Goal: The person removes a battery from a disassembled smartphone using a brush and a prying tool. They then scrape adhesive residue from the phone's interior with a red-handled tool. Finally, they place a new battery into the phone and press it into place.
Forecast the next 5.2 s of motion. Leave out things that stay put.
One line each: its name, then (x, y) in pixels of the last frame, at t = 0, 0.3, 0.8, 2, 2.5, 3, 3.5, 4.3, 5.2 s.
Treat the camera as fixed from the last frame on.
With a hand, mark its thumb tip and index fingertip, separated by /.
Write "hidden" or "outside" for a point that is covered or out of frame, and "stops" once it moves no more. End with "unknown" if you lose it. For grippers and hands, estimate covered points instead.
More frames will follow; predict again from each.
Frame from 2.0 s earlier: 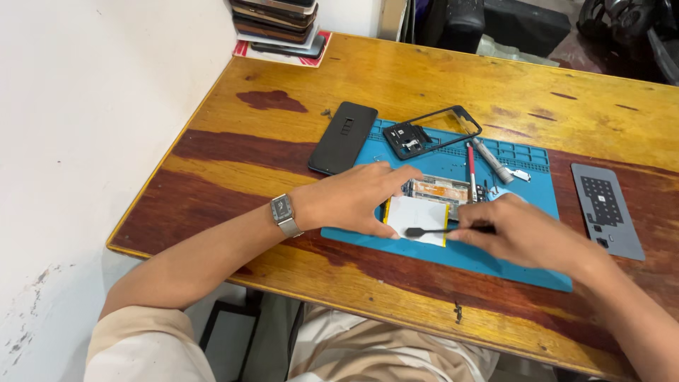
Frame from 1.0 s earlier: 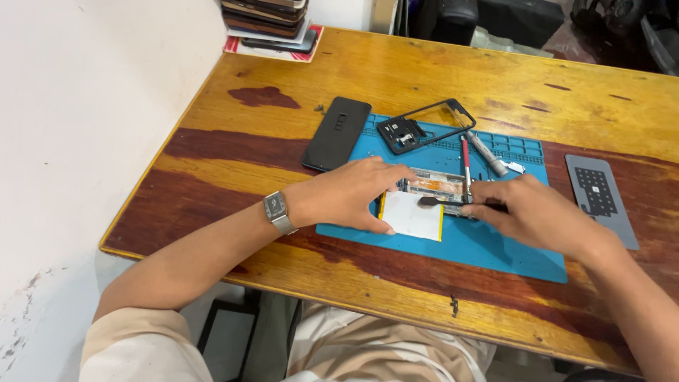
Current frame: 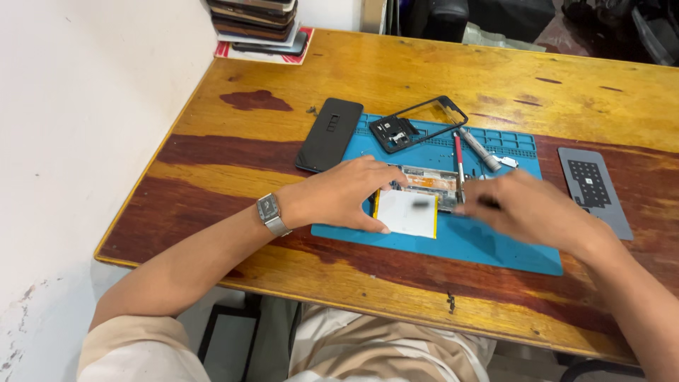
white phone battery with yellow edges: (406, 213) (407, 213) (406, 214) (423, 194) (430, 205) (423, 207) (422, 206) (432, 208) (437, 228)
black toothbrush: (467, 205) (470, 197) (463, 217) (468, 202) (470, 181) (462, 195) (475, 216) (477, 205) (492, 168)
left hand: (380, 232)/(403, 185) (382, 232)/(403, 185) (380, 233)/(403, 186) (400, 209)/(412, 183) (402, 200)/(412, 182) (398, 205)/(409, 184) (397, 205)/(405, 183) (405, 213)/(418, 195) (407, 224)/(414, 215)
right hand: (454, 216)/(467, 214) (459, 209)/(469, 204) (451, 229)/(469, 225) (449, 210)/(447, 200) (454, 190)/(447, 200) (450, 205)/(457, 194) (464, 231)/(466, 224) (453, 234)/(445, 201) (475, 179)/(489, 179)

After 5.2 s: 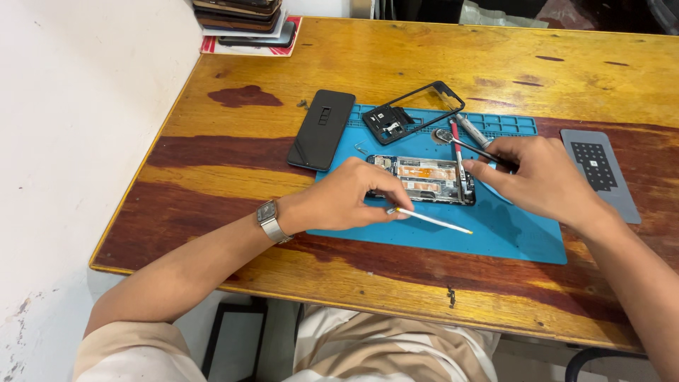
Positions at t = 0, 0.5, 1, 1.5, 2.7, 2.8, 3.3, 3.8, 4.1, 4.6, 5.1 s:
white phone battery with yellow edges: (433, 221) (412, 197) (427, 192) (433, 170) (432, 174) (432, 174) (430, 180) (431, 182) (497, 131) (518, 156) (518, 156)
black toothbrush: (488, 155) (486, 197) (445, 270) (433, 255) (459, 215) (459, 215) (460, 216) (453, 207) (518, 149) (532, 161) (532, 163)
left hand: (402, 218)/(409, 208) (402, 174)/(410, 167) (402, 200)/(414, 185) (397, 179)/(410, 129) (404, 179)/(409, 167) (405, 179)/(412, 167) (399, 184)/(413, 186) (409, 181)/(412, 178) (391, 160)/(389, 149) (388, 214)/(376, 159) (388, 209)/(387, 152)
right hand: (471, 168)/(485, 167) (457, 215)/(456, 202) (444, 227)/(454, 224) (460, 204)/(455, 206) (450, 191)/(474, 171) (450, 190)/(473, 171) (480, 200)/(475, 182) (438, 220)/(456, 161) (500, 170)/(519, 125) (517, 189)/(555, 170) (510, 180)/(558, 180)

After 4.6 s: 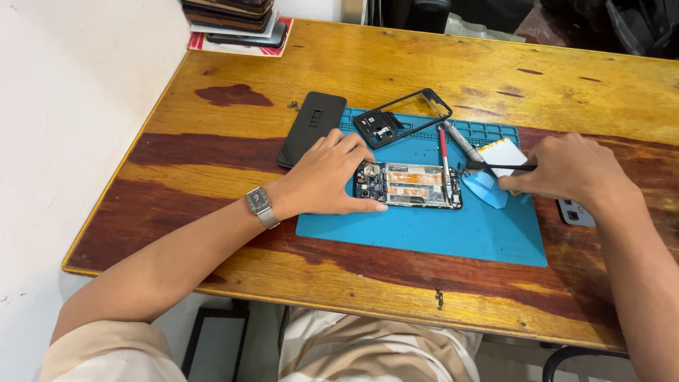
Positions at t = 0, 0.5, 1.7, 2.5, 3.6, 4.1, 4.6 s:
black toothbrush: (517, 167) (517, 168) (515, 172) (515, 174) (525, 179) stops
left hand: (379, 214)/(368, 160) (379, 209)/(380, 153) (379, 209)/(381, 151) (380, 208)/(381, 153) (378, 210)/(372, 158) (393, 225)/(396, 209) (387, 216)/(388, 213)
right hand: (502, 193)/(537, 176) (496, 184)/(540, 186) (497, 184)/(544, 189) (498, 182)/(544, 188) (418, 210)/(420, 202) (414, 217)/(412, 209) (445, 184)/(448, 175)

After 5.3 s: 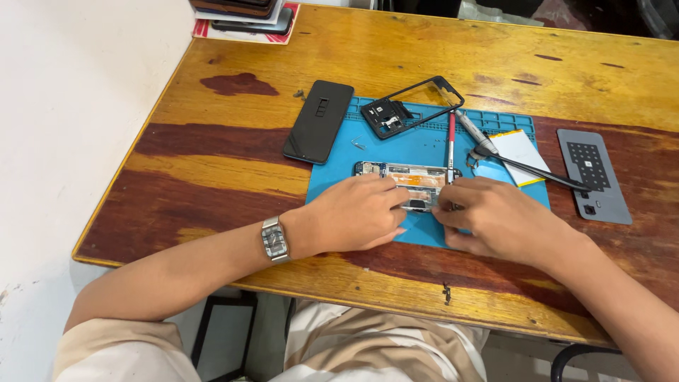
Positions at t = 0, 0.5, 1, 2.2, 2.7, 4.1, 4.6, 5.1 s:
red-handled metal tweezers: (451, 144) (448, 145) (488, 138) (462, 169) (457, 172) stops
left hand: (396, 236)/(386, 222) (387, 218)/(394, 196) (384, 220)/(399, 170) (398, 221)/(418, 164) stops
right hand: (449, 239)/(437, 216) (472, 168)/(444, 151) (483, 138)/(482, 133) (463, 172)/(464, 166) (456, 176)/(460, 169) (437, 200)/(434, 195) (439, 198)/(444, 191) (437, 199)/(435, 188)

